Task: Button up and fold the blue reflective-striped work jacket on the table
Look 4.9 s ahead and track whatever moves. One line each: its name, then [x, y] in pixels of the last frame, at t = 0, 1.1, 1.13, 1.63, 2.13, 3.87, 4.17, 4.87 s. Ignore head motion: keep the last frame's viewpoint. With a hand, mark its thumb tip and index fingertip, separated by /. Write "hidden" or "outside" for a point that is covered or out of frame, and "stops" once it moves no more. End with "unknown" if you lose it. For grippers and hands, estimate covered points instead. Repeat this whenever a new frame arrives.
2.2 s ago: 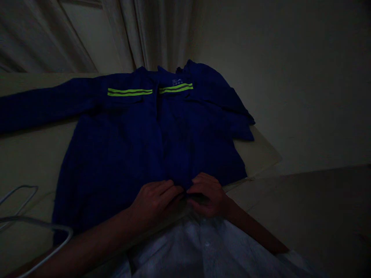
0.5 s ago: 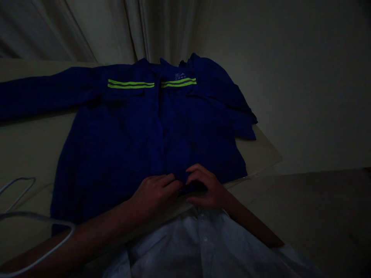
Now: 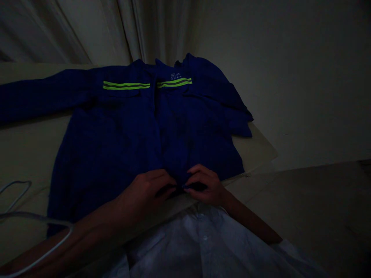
blue work jacket with reflective stripes: [151, 135] [150, 136] [150, 136] [150, 138] [150, 138] [148, 144] [147, 145] [146, 147]
left hand: [173, 188]/[177, 190] [172, 209]/[182, 200] [172, 210]/[182, 201] [170, 216]/[179, 209] [174, 214]/[182, 206] unknown
right hand: [186, 190]/[187, 185] [184, 192]/[181, 191] [184, 192]/[181, 191] [183, 197]/[182, 190] [181, 197]/[181, 192] [175, 168]/[178, 165] [169, 152]/[170, 150] [176, 158]/[177, 158]

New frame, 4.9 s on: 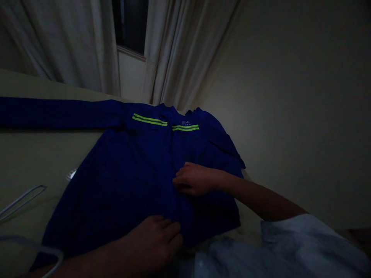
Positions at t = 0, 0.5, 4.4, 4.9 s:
blue work jacket with reflective stripes: [158, 174] [158, 174] [156, 173] [161, 165]
left hand: [173, 247]/[174, 248] [175, 246]/[175, 247] [175, 270]/[169, 265] [162, 256]/[176, 224]
right hand: [182, 190]/[182, 190] [179, 195]/[182, 193] [163, 128]/[162, 121] [180, 257]/[182, 234]

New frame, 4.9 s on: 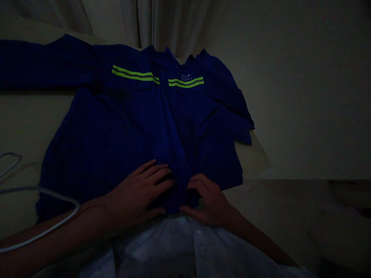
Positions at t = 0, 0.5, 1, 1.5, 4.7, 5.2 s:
blue work jacket with reflective stripes: [157, 127] [155, 130] [156, 130] [155, 128] [152, 134] [158, 134]
left hand: [166, 208]/[178, 183] [172, 213]/[174, 190] [172, 210]/[175, 189] [172, 206]/[174, 189] unknown
right hand: [182, 208]/[184, 192] [178, 210]/[176, 208] [179, 211]/[176, 213] [180, 211]/[179, 214] [176, 94]/[175, 87] [245, 90]/[246, 91]

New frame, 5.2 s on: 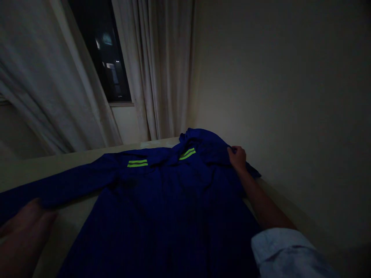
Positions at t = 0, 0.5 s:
blue work jacket with reflective stripes: [165, 212] [173, 205]
right hand: [228, 148]/[230, 148] [249, 163]/[251, 161]

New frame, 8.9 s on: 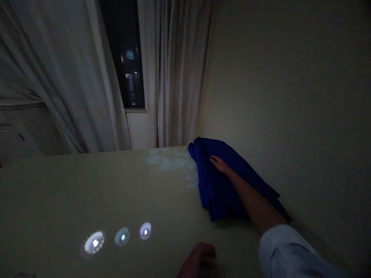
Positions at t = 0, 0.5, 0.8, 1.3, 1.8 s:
plain blue work trousers: [229, 181] [227, 179] [220, 196] [178, 211] [141, 195]
left hand: [212, 255]/[210, 235] [217, 172]/[214, 177] [202, 185]/[202, 185] [188, 231]/[192, 204] [126, 225]/[146, 194]
right hand: [210, 156]/[211, 154] [245, 179]/[243, 177] [244, 198]/[242, 198] [246, 190]/[247, 184] unknown

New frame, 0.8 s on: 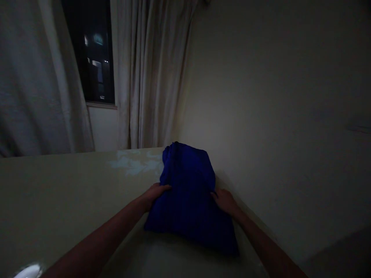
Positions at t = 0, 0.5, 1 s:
plain blue work trousers: [190, 197] [145, 219] [98, 207]
left hand: [173, 188]/[172, 188] [153, 240]/[160, 209] [71, 250]/[104, 206]
right hand: [211, 196]/[210, 196] [212, 188]/[213, 182] unknown

